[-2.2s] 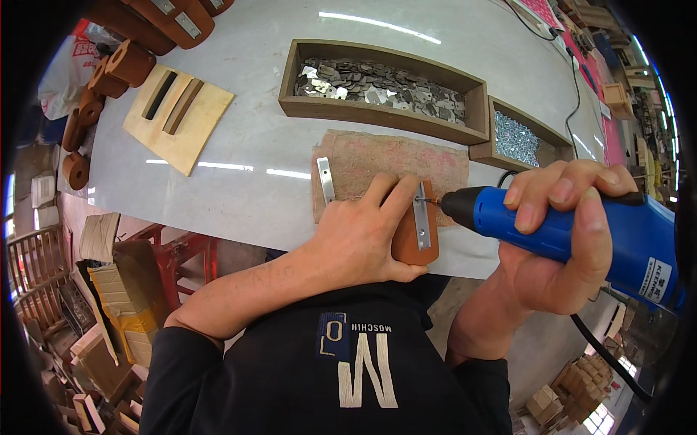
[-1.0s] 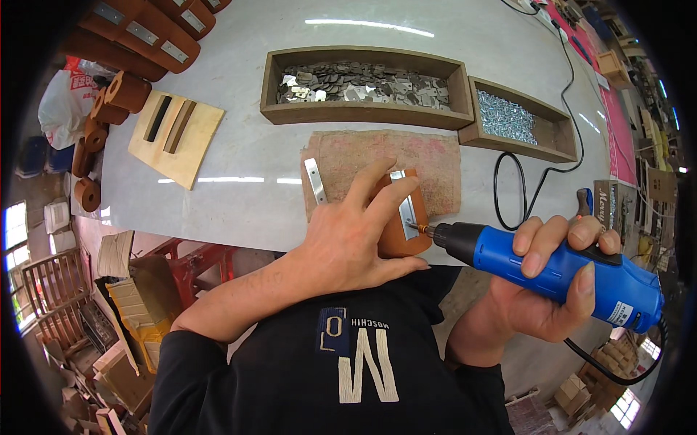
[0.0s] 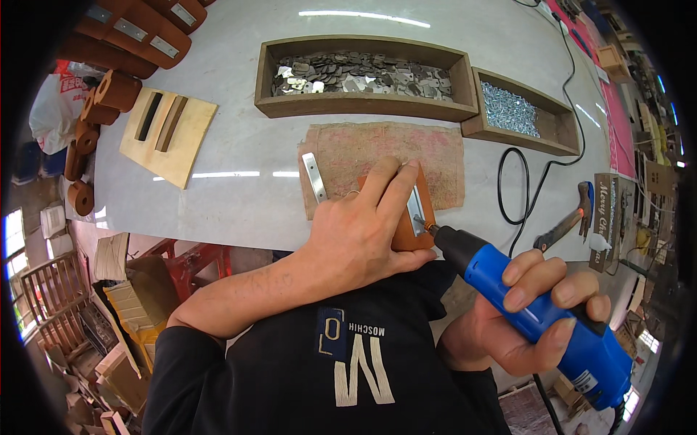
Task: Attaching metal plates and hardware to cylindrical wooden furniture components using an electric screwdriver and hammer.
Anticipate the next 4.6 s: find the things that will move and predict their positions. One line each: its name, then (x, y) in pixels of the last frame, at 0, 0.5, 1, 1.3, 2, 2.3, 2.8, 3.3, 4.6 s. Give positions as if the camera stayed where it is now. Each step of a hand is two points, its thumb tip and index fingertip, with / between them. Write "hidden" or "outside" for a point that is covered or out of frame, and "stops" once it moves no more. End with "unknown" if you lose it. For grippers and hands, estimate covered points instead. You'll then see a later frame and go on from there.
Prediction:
blue electric screwdriver: (536, 311) (539, 304) (539, 296) (526, 302) (534, 303) (542, 299) (549, 291) (547, 283) (548, 258)
left hand: (415, 253)/(412, 165) (416, 253)/(414, 164) (414, 255)/(410, 166) (415, 256)/(410, 166) (412, 255)/(413, 169) (416, 256)/(407, 167) (416, 255)/(408, 167) (417, 256)/(408, 167) (415, 271)/(424, 250)
right hand: (569, 333)/(603, 289) (564, 328)/(600, 285) (570, 318)/(605, 277) (569, 334)/(596, 301) (574, 327)/(603, 285) (591, 334)/(619, 292) (598, 314)/(618, 276) (587, 297)/(609, 257) (605, 250)/(604, 220)

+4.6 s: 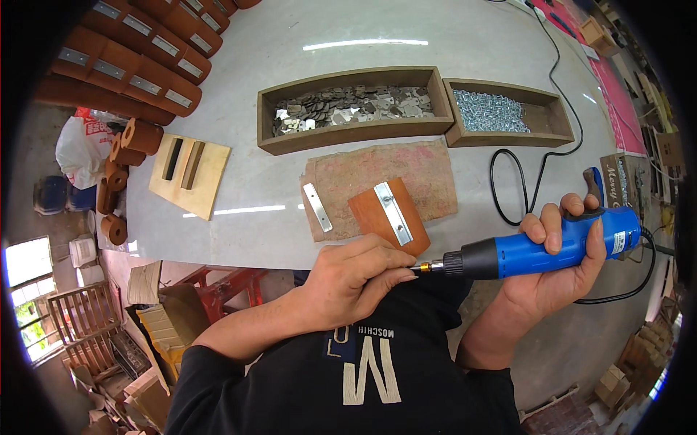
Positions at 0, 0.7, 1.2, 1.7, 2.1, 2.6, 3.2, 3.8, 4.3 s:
blue electric screwdriver: (539, 249) (533, 244) (515, 221) (496, 215) (499, 212) (491, 211) (485, 201) (492, 196) (492, 196)
left hand: (407, 277)/(411, 256) (367, 231)/(358, 230) (380, 236)/(369, 238) (340, 191)/(330, 195) (341, 189)/(334, 192) (342, 191)/(336, 170) (386, 197)/(383, 187) (405, 218)/(399, 219) (415, 260)/(416, 211)
right hand: (600, 228)/(594, 197) (575, 221)/(571, 201) (523, 194)/(523, 182) (503, 184)/(500, 180) (504, 183)/(501, 180) (496, 189)/(512, 181) (466, 207)/(502, 181) (423, 245)/(439, 209) (421, 224)/(423, 209)

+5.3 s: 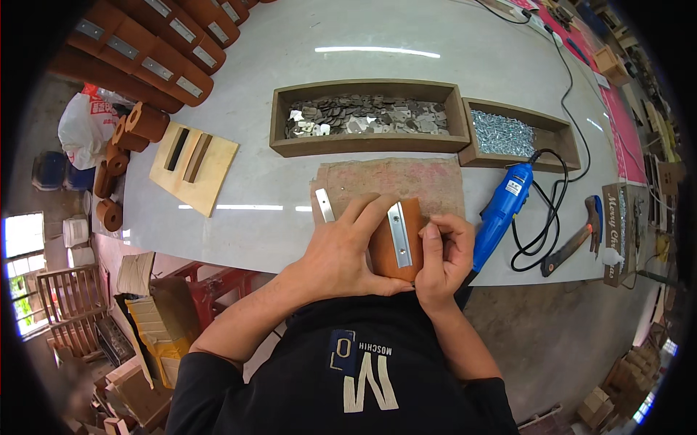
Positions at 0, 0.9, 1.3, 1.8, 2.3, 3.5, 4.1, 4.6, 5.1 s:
wooden cylinder with metal plates: (395, 238) (402, 258) (398, 259) (397, 246) (403, 246) stops
left hand: (402, 286)/(392, 195) (394, 308)/(394, 281) (389, 307)/(402, 226) (398, 295)/(388, 201) (406, 293)/(397, 198) stops
right hand: (427, 226)/(435, 219) (448, 228)/(450, 215) (440, 223)/(442, 209) (424, 200)/(417, 192) (423, 200)/(416, 194) (416, 229)/(421, 221) (406, 224)/(409, 212) (516, 211)/(538, 200) (503, 209)/(527, 202)

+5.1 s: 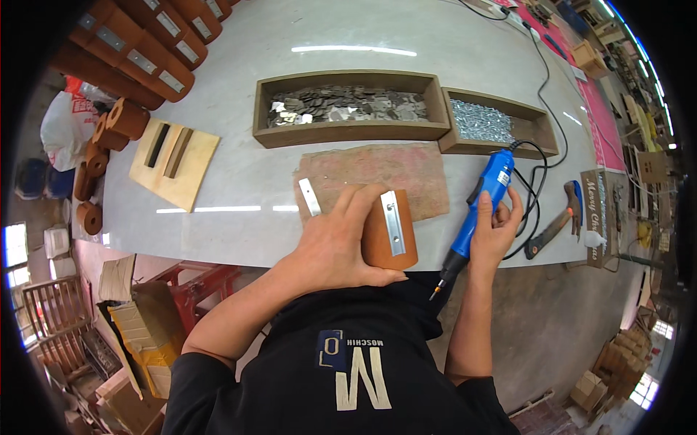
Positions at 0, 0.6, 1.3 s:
blue electric screwdriver: (480, 212) (479, 222) (491, 297)
right hand: (483, 194)/(506, 187) (489, 191)/(494, 184) (616, 251)/(620, 141)

